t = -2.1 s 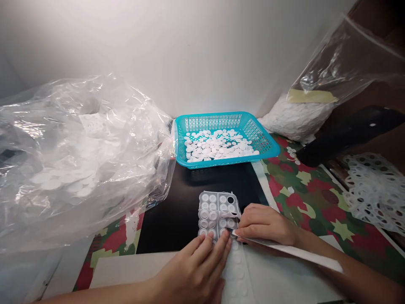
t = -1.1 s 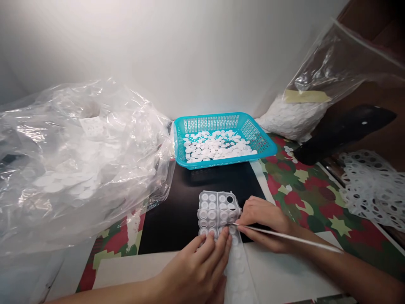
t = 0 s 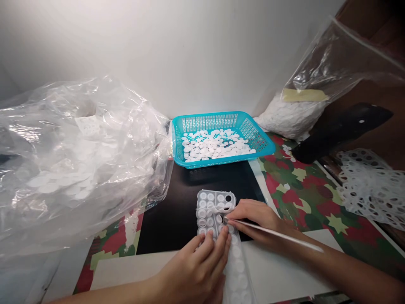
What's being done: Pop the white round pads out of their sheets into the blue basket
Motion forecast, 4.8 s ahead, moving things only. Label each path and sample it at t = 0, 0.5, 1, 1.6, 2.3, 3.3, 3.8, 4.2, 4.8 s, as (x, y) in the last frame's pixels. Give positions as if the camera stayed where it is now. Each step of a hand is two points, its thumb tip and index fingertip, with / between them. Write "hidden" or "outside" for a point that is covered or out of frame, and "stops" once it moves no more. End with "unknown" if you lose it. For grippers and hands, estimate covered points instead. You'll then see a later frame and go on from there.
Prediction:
white-handled craft knife: (273, 233) (286, 221) (279, 238) (278, 238) (278, 237) (281, 239) (285, 236) (295, 252) (296, 261)
right hand: (235, 224)/(229, 223) (242, 219)/(243, 224) (238, 234)/(232, 233) (238, 235)/(232, 234) (239, 233)/(232, 235) (241, 233)/(233, 235) (243, 231)/(237, 234) (248, 233)/(240, 236) (248, 236)/(243, 237)

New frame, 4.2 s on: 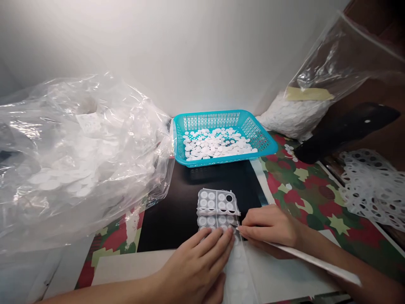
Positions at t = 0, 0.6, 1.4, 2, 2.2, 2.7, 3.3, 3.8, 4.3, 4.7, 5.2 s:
white-handled craft knife: (296, 253) (297, 261) (276, 248) (290, 233) (255, 244) (253, 241) (243, 250) (263, 231) (258, 240) (255, 239) (274, 233)
sheet of white round pads: (223, 226) (223, 225) (226, 225) (221, 219) (216, 218) (214, 218) (214, 218) (219, 219) stops
left hand: (224, 279)/(237, 241) (223, 276)/(237, 242) (223, 265)/(231, 227) (228, 267)/(229, 231) (228, 268)/(228, 236) (227, 269)/(227, 238) (224, 269)/(225, 244) (226, 270)/(227, 240) (225, 270)/(228, 241) (226, 273)/(229, 240) (226, 274)/(229, 232)
right hand: (249, 232)/(241, 235) (249, 235)/(244, 237) (242, 214)/(230, 211) (248, 224)/(240, 224) (224, 232)/(213, 230) (225, 230)/(212, 228) (217, 228)/(203, 224) (232, 224)/(223, 225) (230, 227)/(218, 227) (228, 219)/(215, 218) (242, 224)/(232, 223)

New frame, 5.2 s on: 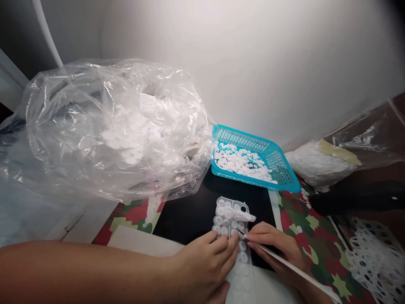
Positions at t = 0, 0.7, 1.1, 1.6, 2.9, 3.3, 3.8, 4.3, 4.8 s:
white-handled craft knife: (291, 266) (280, 266) (304, 263) (292, 272) (288, 265) (283, 260) (306, 262) (295, 276) (276, 280)
left hand: (230, 288)/(240, 248) (231, 288)/(239, 250) (231, 288)/(240, 249) (232, 288)/(244, 247) (231, 276)/(240, 241) (231, 278)/(241, 244) (232, 281)/(240, 243) (232, 287)/(246, 250) (231, 288)/(247, 249)
right hand: (255, 245)/(248, 241) (252, 236)/(240, 226) (261, 240)/(257, 238) (260, 247)/(251, 240) (254, 236)/(248, 230) (254, 229)/(247, 222) (262, 235)/(259, 233) (258, 248)/(249, 245) (255, 242)/(243, 236)

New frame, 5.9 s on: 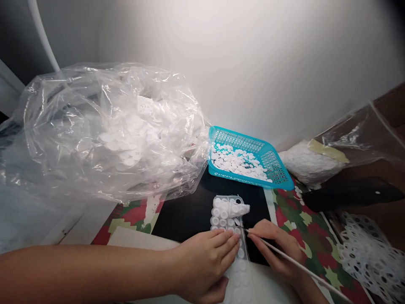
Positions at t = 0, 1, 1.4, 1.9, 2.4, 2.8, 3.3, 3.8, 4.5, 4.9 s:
white-handled craft knife: (297, 264) (269, 268) (296, 257) (277, 254) (273, 265) (270, 259) (268, 259) (265, 264) (274, 245) (274, 244)
left hand: (230, 285)/(243, 247) (229, 286)/(242, 248) (230, 285)/(243, 247) (228, 277)/(237, 250) (228, 276)/(235, 248) (227, 279)/(235, 249) (228, 278)/(234, 252) (229, 280)/(234, 251) (228, 280)/(236, 250) (231, 289)/(236, 252)
right hand: (255, 238)/(250, 236) (247, 234)/(236, 228) (253, 234)/(249, 232) (240, 236)/(233, 234) (237, 239)/(229, 234) (239, 231)/(230, 228) (231, 240)/(223, 234) (231, 238)/(222, 233) (238, 233)/(233, 232) (238, 229)/(234, 226)

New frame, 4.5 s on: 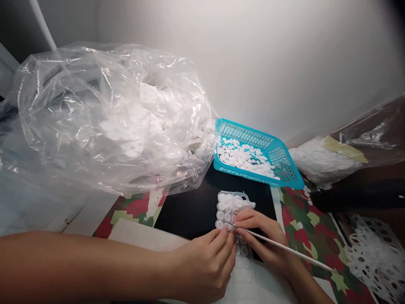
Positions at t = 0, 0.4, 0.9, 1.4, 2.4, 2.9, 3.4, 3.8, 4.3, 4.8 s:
white-handled craft knife: (282, 246) (281, 245) (275, 256) (260, 265) (274, 255) (273, 253) (273, 255) (275, 255) (276, 257) (273, 262)
left hand: (230, 276)/(239, 248) (233, 285)/(240, 250) (226, 274)/(232, 254) (226, 279)/(232, 253) (226, 272)/(231, 255) stops
right hand: (242, 231)/(238, 229) (242, 226)/(239, 224) (237, 237)/(229, 234) (234, 233)/(222, 227) (234, 233)/(227, 230) (233, 234)/(227, 231) (232, 234)/(226, 232) (234, 236)/(228, 234) (235, 238)/(227, 233) (235, 237)/(225, 231)

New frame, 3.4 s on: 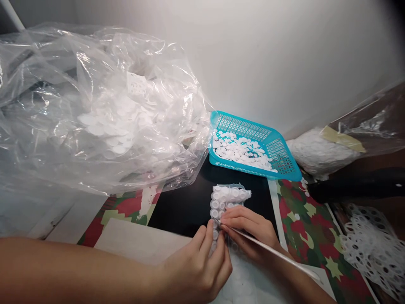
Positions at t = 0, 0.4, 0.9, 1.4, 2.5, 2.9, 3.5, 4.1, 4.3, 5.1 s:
white-handled craft knife: (270, 249) (271, 249) (273, 251) (270, 255) (282, 252) (271, 276) (270, 272) (258, 266) (278, 255) (286, 233)
left hand: (222, 267)/(229, 247) (222, 268)/(228, 248) (222, 268)/(228, 248) (223, 268)/(229, 248) (220, 270)/(230, 241) (221, 271)/(230, 242) (221, 271)/(230, 243) (220, 267)/(229, 243) (222, 267)/(229, 243) (240, 258)/(242, 235)
right hand: (229, 229)/(222, 227) (230, 231)/(224, 229) (232, 233)/(223, 229) (232, 232)/(221, 226) (240, 232)/(232, 230) (242, 241)/(229, 237) (241, 240)/(231, 234) (232, 225)/(223, 220) (239, 231)/(232, 229) (252, 225)/(246, 225)

